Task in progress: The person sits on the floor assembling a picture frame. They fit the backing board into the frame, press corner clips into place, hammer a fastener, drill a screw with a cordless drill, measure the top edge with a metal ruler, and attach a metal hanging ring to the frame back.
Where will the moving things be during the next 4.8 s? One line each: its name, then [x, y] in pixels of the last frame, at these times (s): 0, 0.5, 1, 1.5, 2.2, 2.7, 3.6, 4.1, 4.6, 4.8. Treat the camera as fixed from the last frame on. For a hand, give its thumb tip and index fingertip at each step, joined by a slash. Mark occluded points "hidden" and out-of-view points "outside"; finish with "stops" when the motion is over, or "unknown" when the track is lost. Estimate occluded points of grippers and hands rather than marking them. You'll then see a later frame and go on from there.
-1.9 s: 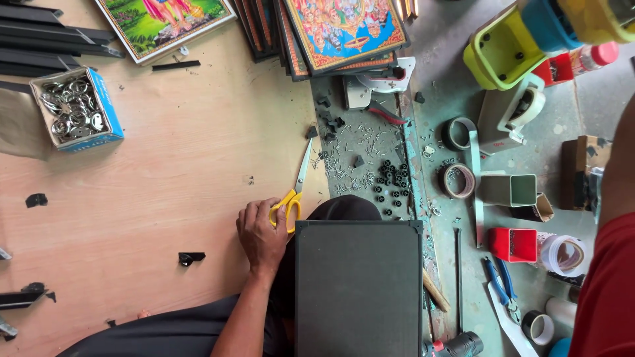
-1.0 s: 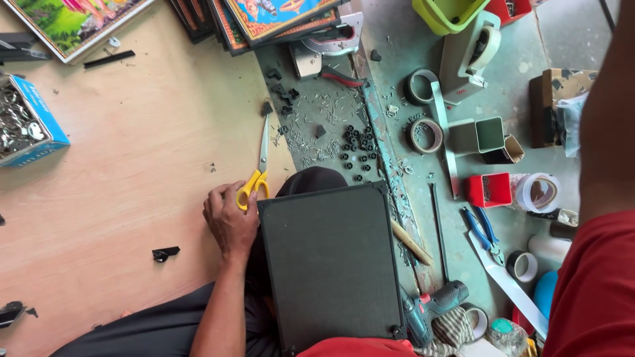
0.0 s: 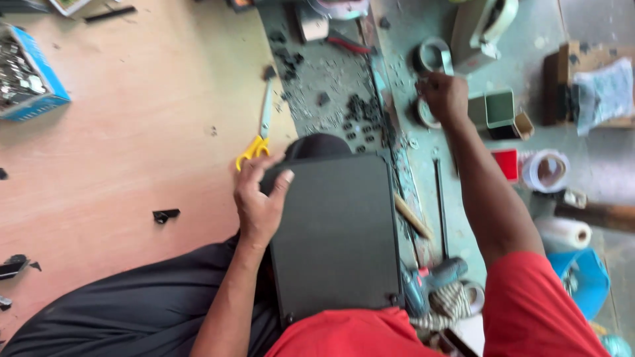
black picture frame: [332, 238] [341, 234] [332, 260] [325, 230] [325, 230] [306, 233] [319, 230] [316, 225] [322, 217] [315, 218]
metal hanging ring: hidden [347, 160] [357, 200] [357, 200] [357, 200] [335, 193] [329, 197] [329, 197] [331, 203] [349, 189]
steel ruler: [454, 99] [454, 99] [454, 99] [454, 99] [451, 94] [335, 148] [336, 166] [342, 163] stops
left hand: [288, 173]/[276, 155] [286, 170]/[278, 155] [116, 135]/[80, 117] [117, 146]/[61, 136] [158, 129]/[142, 110] [348, 235]/[339, 192] [263, 178]/[255, 180] [280, 176]/[252, 174] stops
right hand: [418, 81]/[419, 73] [364, 169]/[355, 161] [384, 213]/[371, 203] [482, 143]/[507, 122] [459, 129]/[463, 128] [396, 157]/[394, 149] [376, 160]/[396, 147] [345, 193]/[361, 174] [331, 209]/[347, 202] [353, 190]/[360, 184]

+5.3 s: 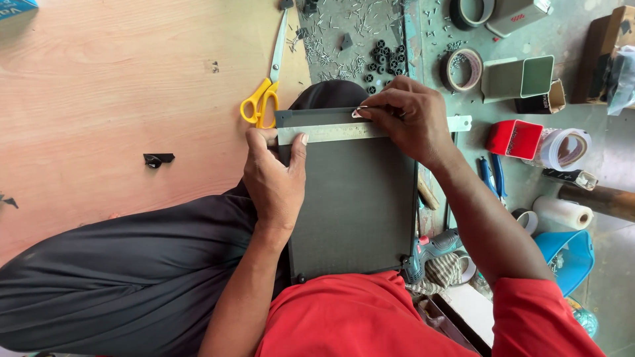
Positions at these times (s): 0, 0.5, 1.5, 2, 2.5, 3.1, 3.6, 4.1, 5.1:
black picture frame: [349, 194] [353, 189] [367, 199] [375, 205] [384, 196] [397, 192] [393, 193] [405, 191] [413, 190]
steel ruler: [372, 130] [374, 130] [380, 132] [390, 144] [455, 185] [450, 183] stops
left hand: [304, 136]/[277, 137] [306, 136]/[278, 136] [356, 121]/[347, 107] [352, 125]/[341, 104] [353, 122]/[354, 111] [351, 122]/[352, 111] [351, 124]/[351, 114] [354, 122]/[352, 111] [356, 121]/[354, 113]
right hand: [363, 113]/[364, 103] [357, 112]/[357, 101] [361, 118]/[361, 108] [434, 123]/[444, 113] [484, 183]/[487, 184] [432, 108]/[438, 104] [461, 107]/[459, 103] [481, 97]/[485, 81] [574, 131]/[576, 122]

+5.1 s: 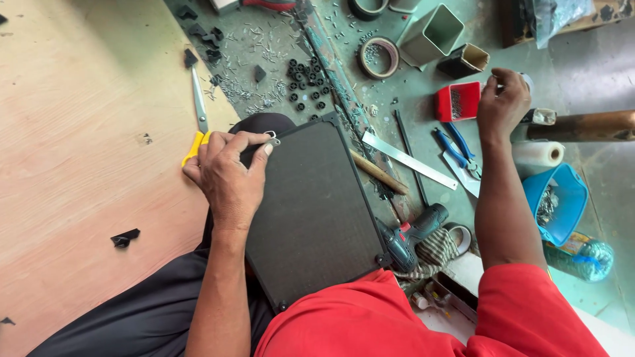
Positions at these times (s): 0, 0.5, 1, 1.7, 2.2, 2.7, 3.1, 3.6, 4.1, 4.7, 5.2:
black picture frame: [306, 210] [305, 212] [305, 213] [297, 219] [290, 222] [288, 219] [292, 217] [287, 219] [284, 219] [282, 223] [298, 220]
metal hanging ring: [273, 139] [272, 140] [273, 142] [271, 143] [265, 144] [261, 140] [263, 137] [259, 138] [254, 138] [252, 141] [272, 144]
wooden-handled hammer: [378, 174] [378, 174] [378, 174] [378, 174] [378, 174] [378, 174] [378, 174] [388, 175] [339, 146] [398, 123] [393, 156]
blue-handled pliers: [459, 151] [459, 151] [444, 147] [444, 151] stops
long dark nail: hidden hidden hidden [413, 127] [270, 143] [268, 136] [274, 143] [273, 143] [268, 142] [262, 146] [286, 139]
right hand: [492, 80]/[490, 72] [479, 95]/[480, 92] [449, 137]/[451, 132] [411, 128]/[423, 113] [281, 144]/[274, 133] [281, 143]/[267, 133] [353, 120]/[355, 107] [387, 163]/[384, 147] [404, 160]/[399, 154] [406, 157]/[410, 148] [306, 153]/[303, 127]

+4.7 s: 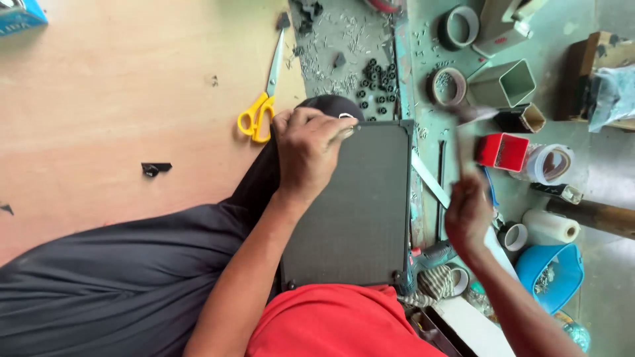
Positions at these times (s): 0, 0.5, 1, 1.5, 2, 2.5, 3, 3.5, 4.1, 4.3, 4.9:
black picture frame: [344, 205] [356, 209] [354, 207] [356, 205] [358, 205] [359, 204] [353, 202] [344, 201] [348, 199] [351, 199] [354, 201]
metal hanging ring: [347, 119] [358, 129] [357, 127] [357, 126] [358, 127] [358, 126] [357, 124] [352, 118] [356, 116] [357, 118] [357, 122]
wooden-handled hammer: [466, 154] [448, 183] [431, 209] [431, 209] [431, 209] [431, 209] [431, 209] [431, 209] hidden hidden hidden
brown tape roll: [447, 87] [447, 87] [447, 87] [463, 84] [475, 142] stops
long dark nail: [354, 127] [374, 129] hidden hidden hidden hidden hidden hidden hidden hidden hidden
small screw: hidden hidden hidden hidden hidden hidden [446, 101] [363, 121] [356, 123] stops
left hand: [351, 130]/[354, 123] [353, 135]/[353, 123] [352, 134]/[351, 125] [352, 134]/[351, 125] [353, 135]/[351, 126] [351, 134]/[351, 124] [351, 128]/[349, 120] [348, 122]/[343, 116] [352, 124]/[348, 114] [352, 123]/[351, 115] [350, 129]/[350, 120]
right hand: [459, 188]/[466, 181] [386, 149]/[399, 124] [454, 105]/[456, 101] [453, 100]/[458, 96] [468, 136]/[471, 134] [452, 99]/[460, 94] [460, 85]/[467, 86] [366, 125]/[369, 121] [361, 127]/[363, 118] [361, 128]/[366, 118] [413, 205]/[410, 184]

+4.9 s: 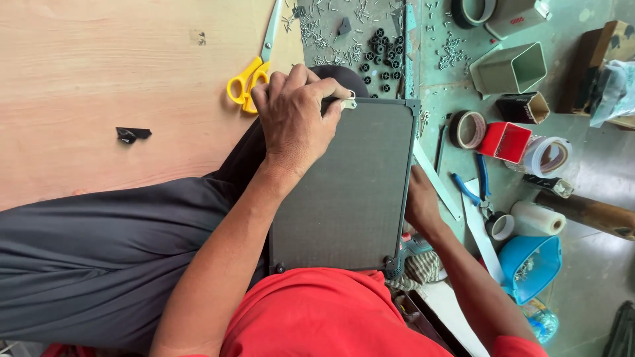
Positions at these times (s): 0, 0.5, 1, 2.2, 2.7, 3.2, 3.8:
wooden-handled hammer: hidden [431, 135] [430, 121] [433, 179] stops
cordless drill: [414, 246] [414, 246] [414, 246] [502, 132] [445, 106] [424, 105] [421, 101]
right hand: [398, 193]/[397, 171] [439, 160]/[438, 140] [439, 153]/[442, 135] [500, 162]/[497, 136] [460, 149]/[457, 119] [444, 141]/[446, 110] [442, 140]/[451, 109]

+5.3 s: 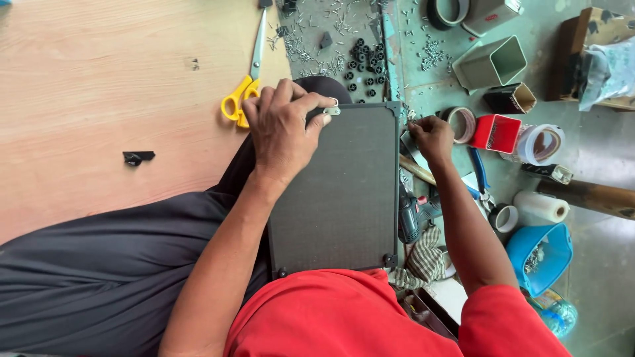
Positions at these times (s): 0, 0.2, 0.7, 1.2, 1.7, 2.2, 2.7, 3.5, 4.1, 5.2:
metal hanging ring: [332, 107] [331, 106] [331, 106] [331, 106] [331, 106] [331, 106] [331, 106] [331, 106] [331, 106] [353, 114]
wooden-handled hammer: [417, 170] [417, 170] [417, 170] [416, 166] [415, 163] [404, 126] [380, 119] [413, 169] [418, 174] [418, 174]
long dark nail: hidden [425, 127] [310, 103] [318, 101] [318, 108] [312, 104] [313, 104] [215, 83] [171, 73] [129, 95]
small screw: [327, 111] [327, 111] [327, 111] [327, 111] [327, 111] [327, 111] [327, 111] [327, 111] [327, 111] [343, 121]
left hand: [329, 121]/[329, 105] [330, 127]/[326, 84] [327, 127]/[320, 89] [326, 109]/[321, 107] [329, 109]/[326, 106] [326, 106]/[325, 104] [323, 106]/[323, 101] [310, 100]/[307, 101] [186, 85]/[170, 73] [273, 132]/[284, 113]
right hand: [412, 125]/[417, 126] [429, 111]/[434, 110] [336, 108]/[336, 97] [353, 107]/[355, 90] [416, 172]/[417, 153] [426, 152]/[429, 126] [419, 152]/[411, 124] [410, 164]/[412, 152] [434, 87]/[438, 88] [456, 83]/[462, 89]

